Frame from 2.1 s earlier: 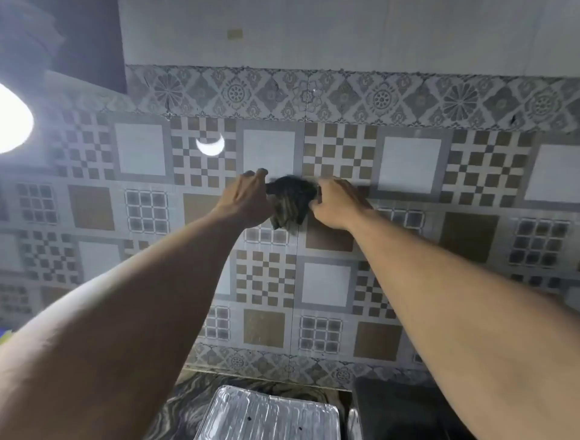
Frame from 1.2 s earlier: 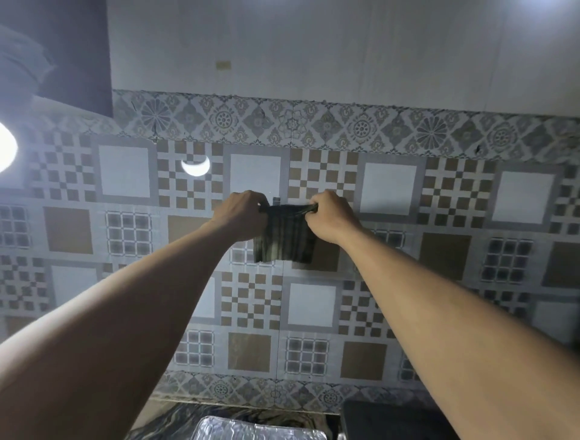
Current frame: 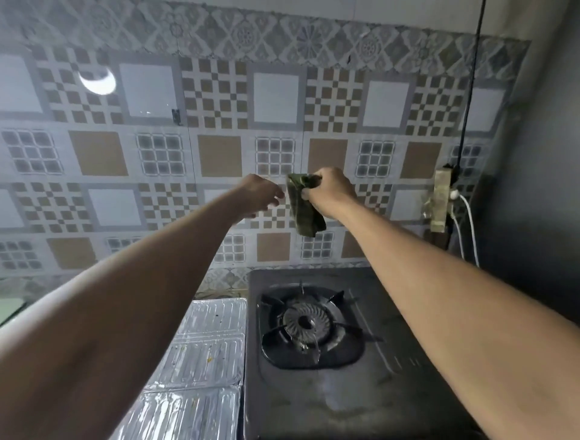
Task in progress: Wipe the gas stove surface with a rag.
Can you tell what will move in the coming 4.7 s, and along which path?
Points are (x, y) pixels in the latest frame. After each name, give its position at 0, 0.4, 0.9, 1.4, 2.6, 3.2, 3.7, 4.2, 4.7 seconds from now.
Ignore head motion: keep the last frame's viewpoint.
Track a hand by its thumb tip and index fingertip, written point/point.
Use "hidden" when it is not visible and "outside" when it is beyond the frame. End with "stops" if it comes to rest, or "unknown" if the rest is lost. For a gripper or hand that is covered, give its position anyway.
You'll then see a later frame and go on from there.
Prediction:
dark green striped rag: (305, 205) (300, 244) (279, 263) (268, 279) (317, 272) (357, 272) (364, 270) (387, 270) (412, 269)
left hand: (275, 191)/(284, 198) (258, 261)/(255, 250) (259, 281)/(251, 277) (265, 282)/(252, 277) (290, 275)/(281, 278) (318, 278)/(310, 280) (334, 276)/(325, 276) (368, 276)/(358, 282) (398, 281)/(387, 271)
right hand: (304, 190)/(308, 186) (301, 234)/(299, 228) (288, 259)/(286, 257) (275, 275)/(265, 267) (331, 272)/(320, 267) (371, 278)/(362, 270) (379, 278)/(368, 265) (401, 278)/(390, 265) (425, 276)/(421, 275)

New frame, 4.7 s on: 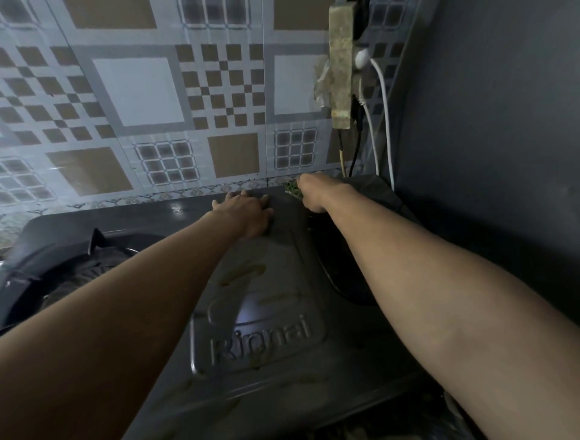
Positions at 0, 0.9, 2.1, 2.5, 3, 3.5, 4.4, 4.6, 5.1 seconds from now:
dark green striped rag: (295, 189) (315, 184) (338, 183) (276, 189) (243, 205) (207, 219) (207, 234) (208, 235) (250, 225)
left hand: (271, 209)/(265, 194) (293, 210)/(286, 195) (282, 203)/(276, 202) (228, 216)/(229, 211) (199, 225)/(201, 220) (188, 234)/(181, 225) (162, 247)/(162, 215) (173, 253)/(172, 220) (188, 259)/(179, 232)
right hand: (311, 197)/(306, 196) (329, 185)/(324, 180) (353, 182)/(342, 172) (293, 191)/(278, 179) (259, 204)/(242, 188) (229, 223)/(208, 221) (235, 237)/(207, 213) (235, 244)/(196, 215) (275, 231)/(254, 211)

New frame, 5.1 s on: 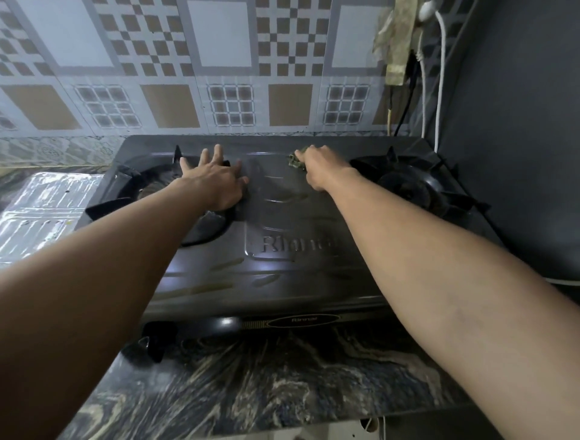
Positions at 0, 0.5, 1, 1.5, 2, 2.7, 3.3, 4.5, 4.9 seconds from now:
dark green striped rag: (298, 161) (313, 166) (288, 175) (260, 185) (258, 193) (297, 209) (238, 232) (275, 248) (217, 265)
left hand: (246, 176)/(240, 157) (247, 200)/(242, 188) (242, 208)/(237, 193) (240, 218)/(233, 197) (232, 218)/(219, 183) (233, 234)/(223, 197) (213, 249)/(211, 238) (189, 267)/(190, 240) (175, 269)/(179, 260)
right hand: (319, 167)/(303, 149) (331, 180)/(323, 146) (305, 184)/(297, 162) (277, 189)/(260, 171) (289, 205)/(260, 180) (321, 224)/(307, 203) (256, 247)/(239, 222) (305, 264)/(286, 237) (249, 282)/(223, 250)

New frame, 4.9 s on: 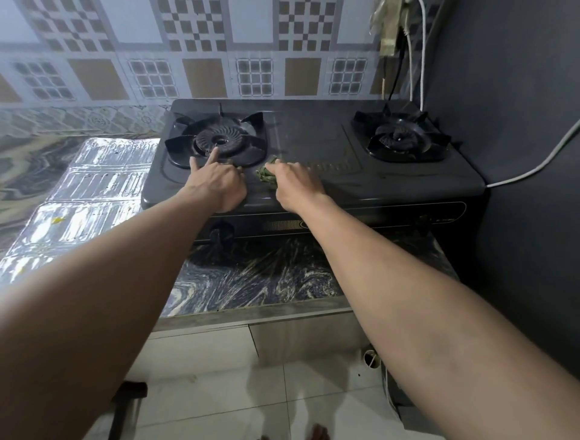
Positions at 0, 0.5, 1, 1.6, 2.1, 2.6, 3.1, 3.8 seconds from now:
dark green striped rag: (268, 172) (303, 173) (359, 167) (402, 165) (439, 167) (400, 172) (450, 169) (332, 175)
left hand: (238, 176)/(234, 179) (254, 179)/(249, 189) (318, 182)/(309, 183) (376, 186)/(364, 169) (385, 190)/(368, 170) (385, 191)/(366, 172) (387, 191)/(368, 171) (273, 196)/(264, 185)
right hand: (292, 181)/(271, 164) (333, 185)/(304, 162) (382, 176)/(362, 156) (424, 176)/(407, 156) (458, 177)/(444, 162) (417, 178)/(403, 165) (465, 178)/(455, 167) (355, 188)/(345, 168)

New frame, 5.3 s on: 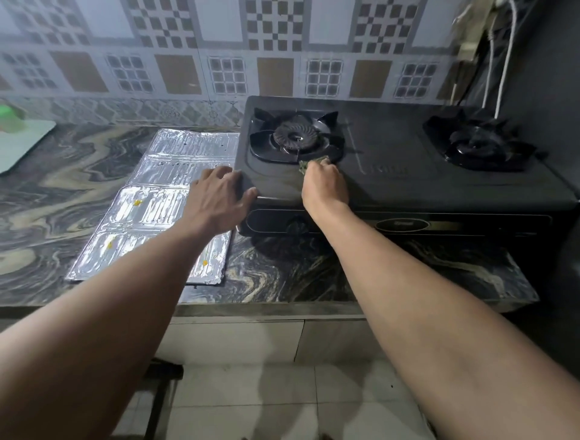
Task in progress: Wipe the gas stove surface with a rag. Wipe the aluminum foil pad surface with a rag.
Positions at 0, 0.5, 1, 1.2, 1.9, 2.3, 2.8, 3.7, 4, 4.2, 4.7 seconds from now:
dark green striped rag: (313, 165) (258, 166) (248, 180) (271, 179) (373, 177) (278, 172) (248, 180) (247, 157) (226, 143) (193, 124) (145, 94)
left hand: (256, 189)/(241, 181) (228, 189)/(232, 181) (214, 188)/(229, 175) (222, 186)/(233, 176) (240, 178)/(235, 196) (227, 183)/(236, 190) (219, 188)/(237, 175) (227, 124)/(235, 137) (188, 114)/(196, 128) (153, 90)/(165, 98) (120, 56)/(129, 66)
right hand: (320, 176)/(316, 168) (271, 173)/(263, 169) (279, 192)/(252, 169) (300, 190)/(274, 167) (394, 191)/(379, 170) (296, 178)/(285, 167) (267, 190)/(250, 171) (260, 143)/(257, 136) (239, 112)/(237, 117) (209, 97)/(204, 100) (163, 89)/(166, 91)

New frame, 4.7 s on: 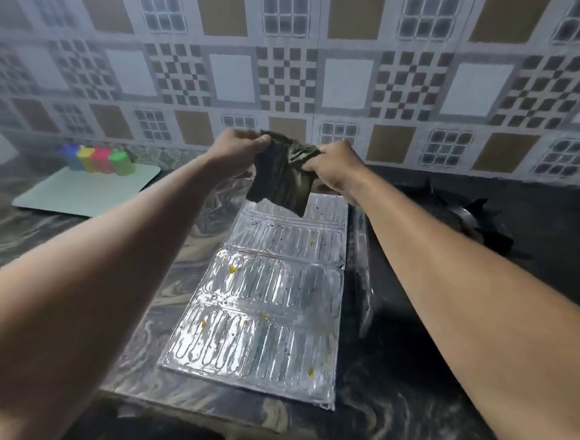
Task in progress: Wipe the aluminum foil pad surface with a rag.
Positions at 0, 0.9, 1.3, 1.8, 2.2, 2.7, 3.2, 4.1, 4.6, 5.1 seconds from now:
dark green striped rag: (284, 173) (277, 182) (279, 184) (267, 190) (260, 191) (289, 193) (309, 195) (331, 203) (318, 216) (317, 214)
left hand: (270, 136)/(274, 144) (270, 161)/(275, 170) (254, 186)/(259, 185) (247, 206)/(245, 203) (244, 204)/(242, 205) (250, 208)/(245, 205) (252, 208)/(253, 205) (248, 214)/(248, 209) (248, 214)/(243, 211) (241, 231)/(244, 215)
right hand: (304, 170)/(304, 171) (280, 175)/(283, 172) (285, 177)/(287, 174) (261, 194)/(265, 198) (266, 203)/(261, 189) (295, 205)/(294, 188) (310, 209)/(313, 189) (327, 215)/(333, 197) (313, 232)/(318, 216) (313, 227)/(318, 207)

